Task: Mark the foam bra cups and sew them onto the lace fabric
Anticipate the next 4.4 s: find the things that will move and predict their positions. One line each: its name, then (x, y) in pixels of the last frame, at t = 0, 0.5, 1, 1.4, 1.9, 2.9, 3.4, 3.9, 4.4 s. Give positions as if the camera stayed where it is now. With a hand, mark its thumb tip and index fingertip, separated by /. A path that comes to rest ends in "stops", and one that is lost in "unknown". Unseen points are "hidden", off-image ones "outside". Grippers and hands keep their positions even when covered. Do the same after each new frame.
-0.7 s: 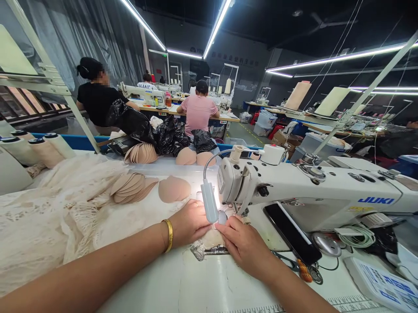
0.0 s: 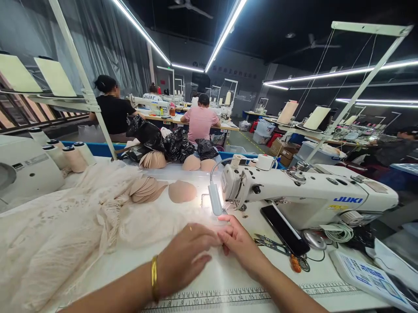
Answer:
foam bra cup with white lace attached: (214, 231) (208, 262) (214, 269) (235, 266) (225, 270) (223, 273) (216, 268) (224, 248) (224, 240)
left hand: (208, 258)/(217, 252) (190, 236)/(196, 237) (199, 255)/(201, 250) (195, 234)/(199, 235) (219, 272)/(238, 269) (214, 240)/(223, 244) (212, 239)/(223, 248) (212, 252)/(216, 251) (212, 245)/(210, 249)
right hand: (220, 228)/(218, 220) (228, 280)/(226, 258) (232, 277)/(233, 250) (259, 274)/(254, 239) (242, 286)/(240, 256) (238, 275)/(238, 251) (234, 297)/(237, 242) (227, 226)/(220, 235) (232, 227)/(221, 231)

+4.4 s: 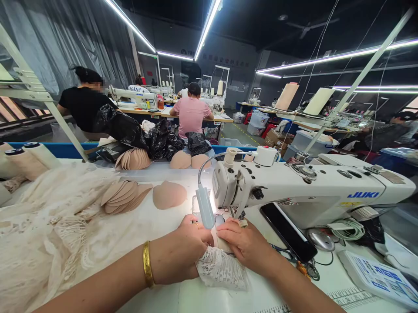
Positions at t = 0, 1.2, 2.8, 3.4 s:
foam bra cup with white lace attached: (219, 254) (215, 249) (218, 232) (215, 228)
left hand: (205, 263)/(202, 269) (201, 243)/(199, 256) (206, 232)/(208, 243) (202, 265)/(218, 244)
right hand: (229, 235)/(215, 241) (227, 259)/(216, 269) (235, 228)/(227, 230) (232, 238)/(215, 235)

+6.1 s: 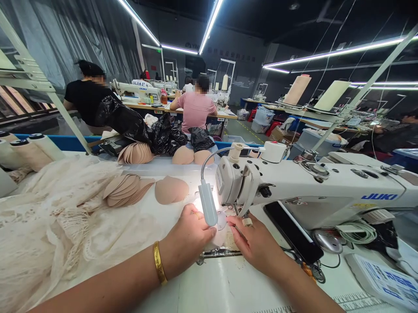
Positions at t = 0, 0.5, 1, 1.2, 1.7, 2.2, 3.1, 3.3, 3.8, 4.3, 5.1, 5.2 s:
foam bra cup with white lace attached: (218, 226) (213, 217) (206, 204) (203, 198) (201, 195) stops
sheer white lace piece: hidden hidden hidden hidden (136, 273) (162, 281) (170, 281) (166, 286) outside (184, 252) (197, 240) (197, 240)
beige foam bra cup: (172, 190) (172, 190) (172, 190) (172, 190) (172, 190) (172, 190) (172, 191) (162, 215) (173, 277) (191, 241) (206, 237) (205, 236)
left hand: (202, 236)/(206, 245) (202, 239)/(203, 249) (208, 218)/(204, 227) (197, 218)/(194, 227) (152, 255)/(158, 257) (158, 251)/(162, 240) (158, 190)/(166, 187) (153, 208)/(153, 208) (175, 301)/(196, 242) (183, 257)/(179, 268) (189, 234)/(195, 246) (191, 232)/(196, 244)
right hand: (236, 228)/(226, 226) (232, 239)/(222, 244) (228, 233)/(216, 230) (229, 232)/(218, 231) (223, 246)/(217, 250) (198, 255)/(196, 274) (197, 244)/(195, 260) (202, 241)/(196, 255) (183, 282)/(189, 294) (211, 243)/(204, 252) (222, 238)/(211, 240) (220, 238)/(214, 247)

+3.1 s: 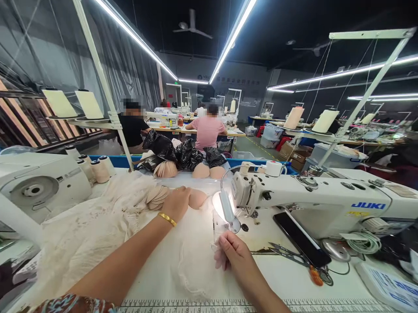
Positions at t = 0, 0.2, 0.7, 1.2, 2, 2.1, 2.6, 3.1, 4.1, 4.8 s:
sheer white lace piece: (202, 259) (201, 261) (201, 276) (210, 242) (218, 237) (218, 238) (220, 239) (221, 237) (223, 226) (219, 217)
beige foam bra cup: (195, 198) (192, 214) (204, 257) (214, 237) (224, 237) (224, 237) (225, 238) (225, 236) (226, 225) (221, 216)
left hand: (186, 196)/(191, 195) (188, 207)/(187, 208) (208, 269)/(219, 234) (210, 246)/(208, 251) (211, 233)/(217, 242) (213, 232)/(217, 241) (214, 230)/(216, 240) (225, 228)/(223, 238) (228, 224)/(229, 229) (217, 224)/(222, 226)
right hand: (221, 233)/(218, 249) (224, 231)/(219, 245) (213, 255)/(218, 265) (230, 237)/(225, 245) (239, 237)/(229, 238) (236, 237)/(232, 244) (238, 232)/(235, 243) (237, 234)/(227, 239) (239, 235)/(236, 241) (234, 233)/(232, 235)

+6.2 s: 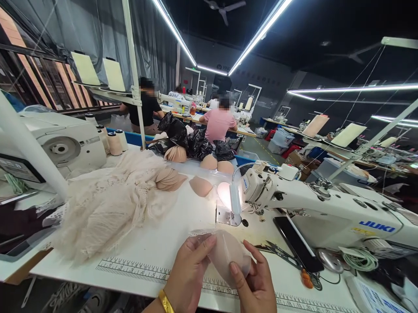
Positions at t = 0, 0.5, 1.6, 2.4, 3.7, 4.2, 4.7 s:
sheer white lace piece: (221, 250) (222, 252) (230, 263) (231, 252) (227, 246) (227, 236) (227, 230)
beige foam bra cup: (229, 256) (228, 256) (233, 245) (233, 235) (231, 227) (232, 221) (232, 216)
left hand: (214, 234)/(214, 234) (219, 230)/(222, 232) (219, 258)/(218, 271) (210, 244)/(224, 250) (212, 231)/(222, 239) (212, 223)/(224, 229) (215, 220)/(230, 226)
right hand: (235, 261)/(243, 242) (237, 257)/(243, 240) (238, 237)/(232, 242) (245, 228)/(234, 223) (247, 225)/(235, 220) (249, 229)/(240, 239) (254, 226)/(243, 223)

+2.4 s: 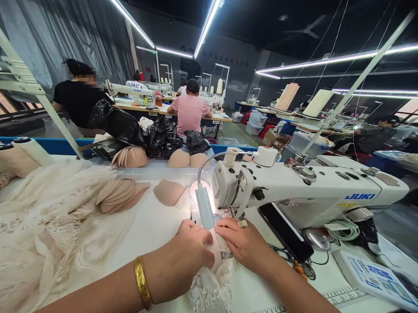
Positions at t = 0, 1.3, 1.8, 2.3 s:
sheer white lace piece: (213, 276) (208, 269) (206, 257) (205, 249)
beige foam bra cup: (214, 250) (210, 241) (210, 233) (210, 227)
left hand: (183, 278)/(203, 279) (185, 256)/(200, 262) (185, 244)/(201, 248) (188, 240)/(208, 242)
right hand: (228, 235)/(215, 233) (231, 230)/(216, 227) (231, 238)/(223, 255) (237, 232)/(224, 231)

